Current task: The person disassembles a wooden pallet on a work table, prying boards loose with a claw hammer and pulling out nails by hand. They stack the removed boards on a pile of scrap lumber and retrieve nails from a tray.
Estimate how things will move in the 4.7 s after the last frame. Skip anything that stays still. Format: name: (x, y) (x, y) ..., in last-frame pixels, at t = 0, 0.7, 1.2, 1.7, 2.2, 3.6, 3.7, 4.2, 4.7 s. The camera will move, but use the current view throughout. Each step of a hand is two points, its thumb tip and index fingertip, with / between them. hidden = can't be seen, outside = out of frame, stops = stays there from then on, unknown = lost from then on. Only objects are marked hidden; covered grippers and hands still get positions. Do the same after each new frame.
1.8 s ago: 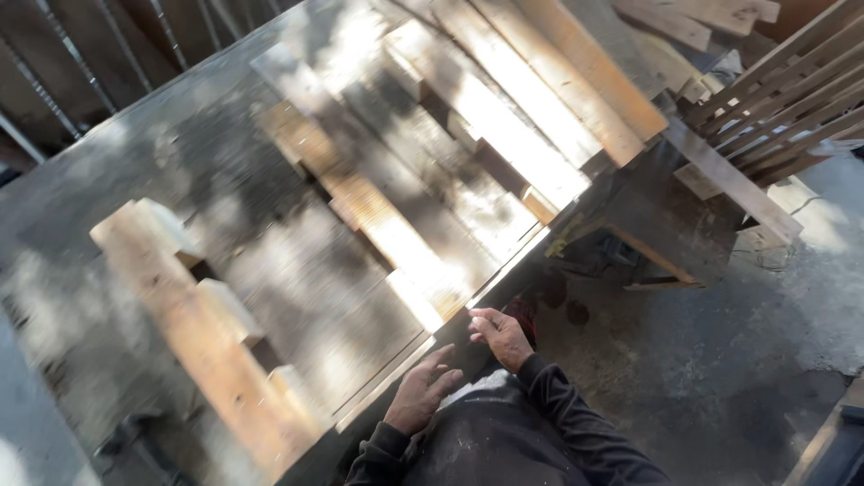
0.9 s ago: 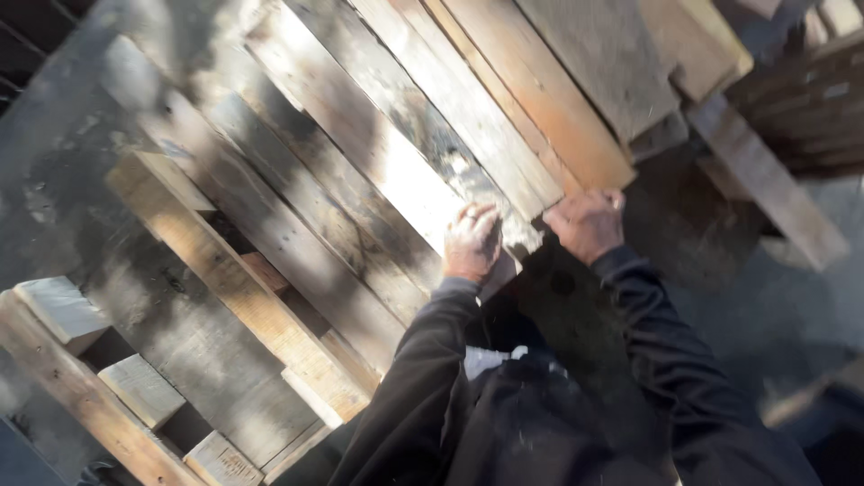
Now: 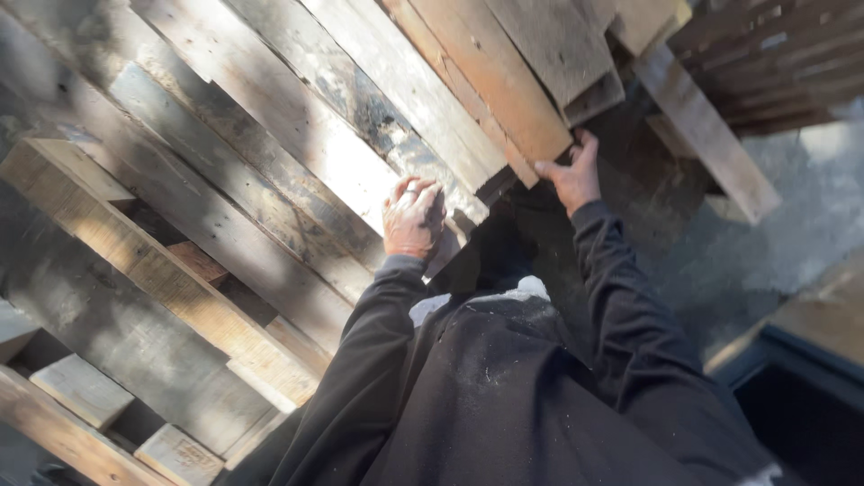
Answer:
orange-tan wooden plank: (489, 61) outside outside outside outside outside stops
weathered grey plank: (553, 47) (553, 47) (553, 47) (553, 47) outside outside stops
dark grey plank: (597, 97) (597, 97) (597, 97) outside outside (375, 1) (366, 6) stops
tan plank with knot and crack: outside outside outside outside outside outside outside (448, 9) outside
narrow rough-edged plank: hidden hidden outside outside outside outside (566, 1) outside outside
left hand: (440, 207)/(439, 187) (424, 90)/(415, 78) (486, 75)/(429, 85) (516, 51)/(443, 54) (523, 27)/(454, 1) outside outside (428, 20)/(467, 5) (441, 17)/outside
right hand: (527, 155)/(571, 107) (542, 147)/(548, 133) (515, 179)/(520, 156) (518, 28)/outside outside (573, 2)/(543, 23) (582, 2)/(555, 22) outside outside

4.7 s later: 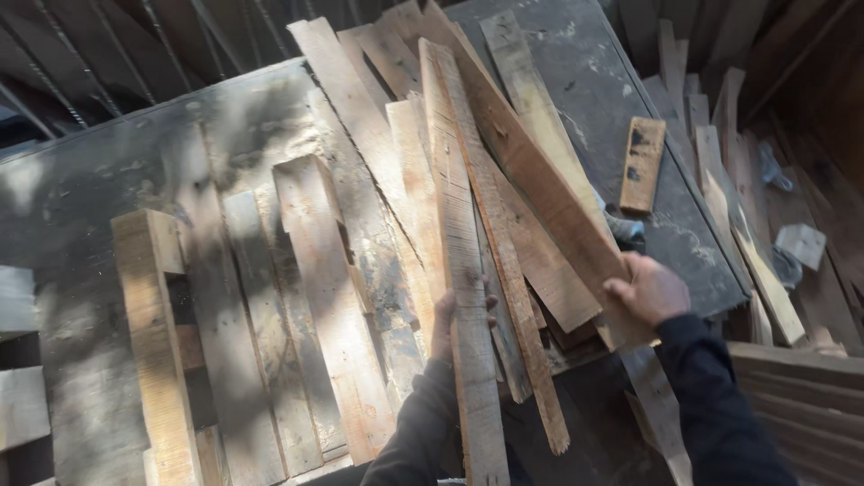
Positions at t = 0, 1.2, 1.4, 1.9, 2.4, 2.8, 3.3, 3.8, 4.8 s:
tan plank with knot and crack: (466, 270) (305, 349) (117, 415) outside (66, 291) outside outside outside outside
long reddish-brown knotted plank: (540, 189) (474, 315) (416, 319) (223, 314) (223, 196) outside outside (63, 369) (55, 363)
left hand: (448, 290)/(476, 276) (301, 363)/(324, 284) (180, 420)/(117, 333) (124, 451)/outside (212, 438)/(122, 393) outside unknown
right hand: (602, 280)/(616, 256) (490, 423)/(475, 320) (429, 304)/(420, 248) (218, 347)/(220, 323) (193, 423)/(186, 392) (78, 462)/(63, 391) outside/(77, 409) outside/(21, 428) (64, 361)/(75, 350)

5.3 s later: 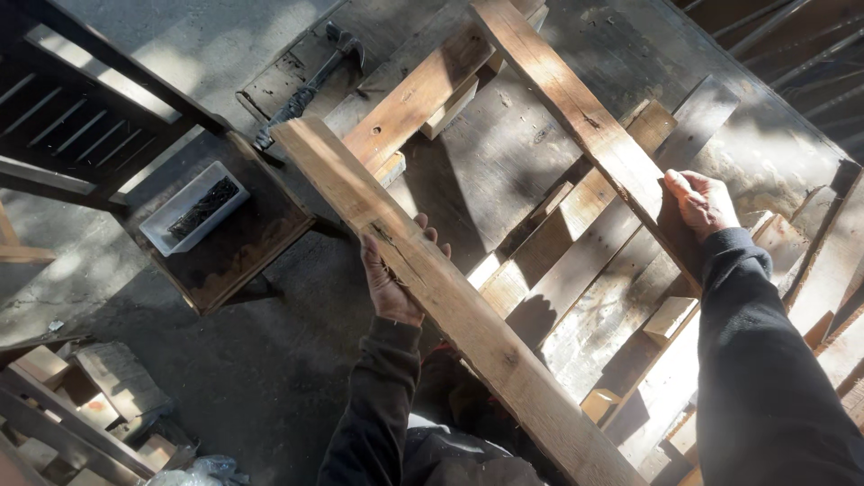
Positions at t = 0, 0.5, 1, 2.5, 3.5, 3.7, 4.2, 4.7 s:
tan plank with knot and crack: (445, 297) (476, 285) (510, 313) (498, 305) (498, 305) (460, 295) (570, 200) (641, 216)
long reddish-brown knotted plank: (601, 135) (641, 136) (633, 134) (701, 181) (433, 150) (459, 161) (475, 342) (486, 285)
left hand: (362, 242)/(399, 216) (409, 235)/(441, 221) (438, 250)/(439, 247) (626, 240)/(612, 238) (399, 90)/(392, 84) (452, 124)/(455, 121) (453, 313)/(416, 301) (526, 287)/(504, 278)
right hand: (657, 163)/(651, 168) (613, 219)/(616, 189) (670, 198)/(706, 164) (715, 261)/(717, 240) (475, 315)/(477, 297) (460, 344)/(474, 310) (629, 310)/(650, 282) (673, 301)/(690, 250)

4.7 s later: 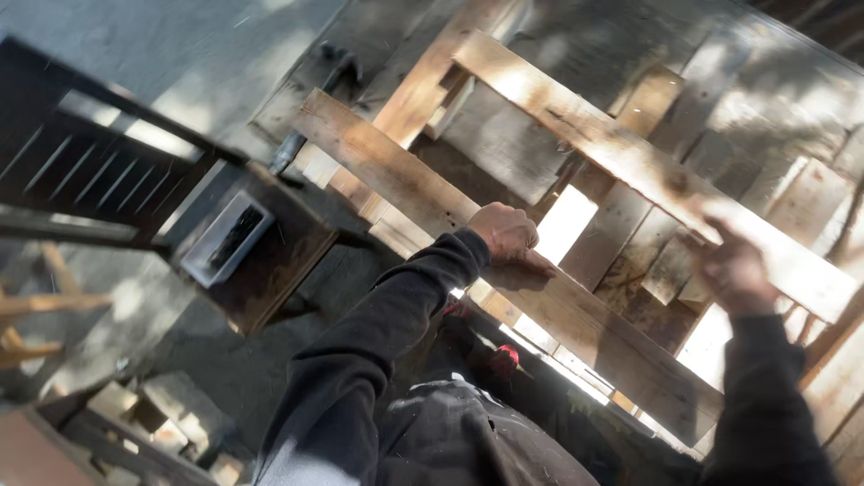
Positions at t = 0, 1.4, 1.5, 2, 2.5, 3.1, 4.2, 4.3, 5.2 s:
tan plank with knot and crack: (648, 169) hidden hidden hidden hidden (621, 200) stops
long reddish-brown knotted plank: (499, 263) (507, 324) (510, 324) (526, 335) (521, 313) (511, 297) (582, 236) stops
left hand: (540, 260)/(517, 254) (499, 363)/(538, 311) (501, 365)/(539, 315) (513, 359)/(538, 310) (413, 250)/(405, 248) (409, 229)/(412, 228) (709, 355)/(700, 311) (705, 354)/(699, 311) (720, 349)/(715, 307)
right hand: (697, 253)/(708, 197) (696, 483)/(696, 476) (698, 480)/(698, 475) (683, 473)/(683, 471) (672, 452)/(681, 439) (705, 472)/(712, 469) outside outside outside

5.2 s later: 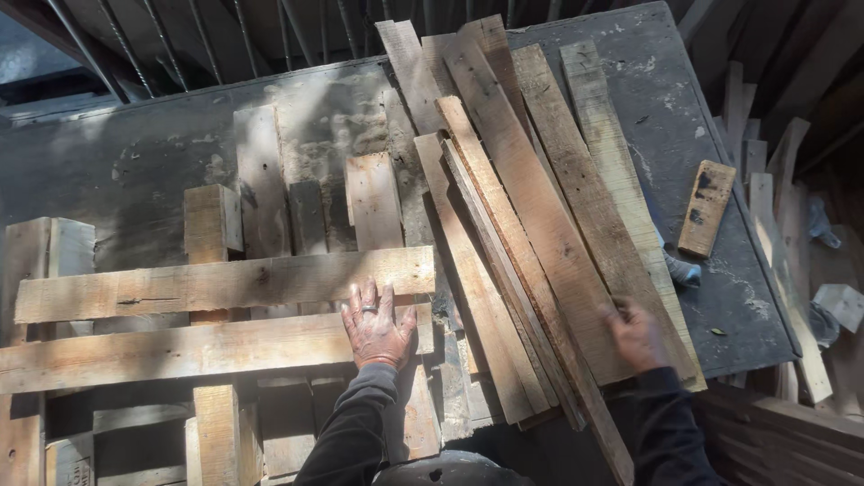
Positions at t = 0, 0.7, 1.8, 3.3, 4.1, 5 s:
long reddish-brown knotted plank: (203, 351) (203, 351) (203, 351) outside outside outside
brown plank with black mark: (543, 209) (495, 300) (226, 403) outside (110, 189) outside
left hand: (412, 310)/(385, 283) (417, 299)/(389, 263) (376, 403)/(346, 370) outside outside unknown
right hand: (596, 309)/(605, 305) (538, 388)/(495, 372) (396, 386)/(389, 297) (281, 417)/(276, 346) (218, 396)/(199, 338) (85, 429)/(73, 329)

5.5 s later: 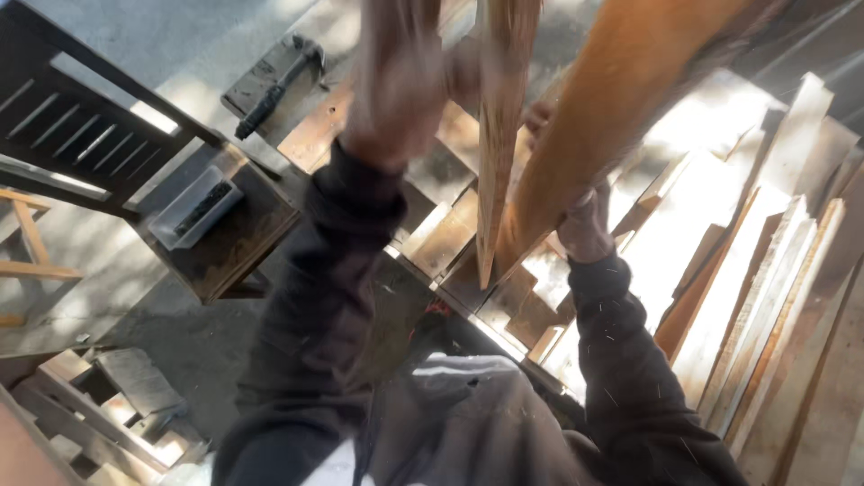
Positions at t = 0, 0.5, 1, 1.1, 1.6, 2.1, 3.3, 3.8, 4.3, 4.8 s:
long reddish-brown knotted plank: (499, 121) (466, 111) (367, 168) (381, 177) (408, 207) (391, 204) (434, 236) (415, 256) (418, 264) (405, 291)
brown plank with black mark: (607, 108) (646, 99) (553, 89) (542, 107) (549, 79) (549, 79) hidden hidden hidden hidden
left hand: (514, 119)/outside (449, 73)/(459, 59) (369, 172)/(364, 175) (375, 183)/(373, 188) (399, 212)/(402, 221) (394, 221)/(396, 226) (392, 199)/(391, 206) (443, 293)/(426, 250) (499, 357)/(533, 327) (503, 390)/(509, 386)
right hand: (574, 209)/(556, 141) (531, 229)/(538, 218) (598, 127)/(595, 130) (594, 124)/(593, 130) (560, 154)/(559, 142) (524, 313)/(543, 292) (571, 361)/(576, 357) (586, 400)/(593, 390) (567, 409)/(583, 403) (563, 429)/(580, 423)

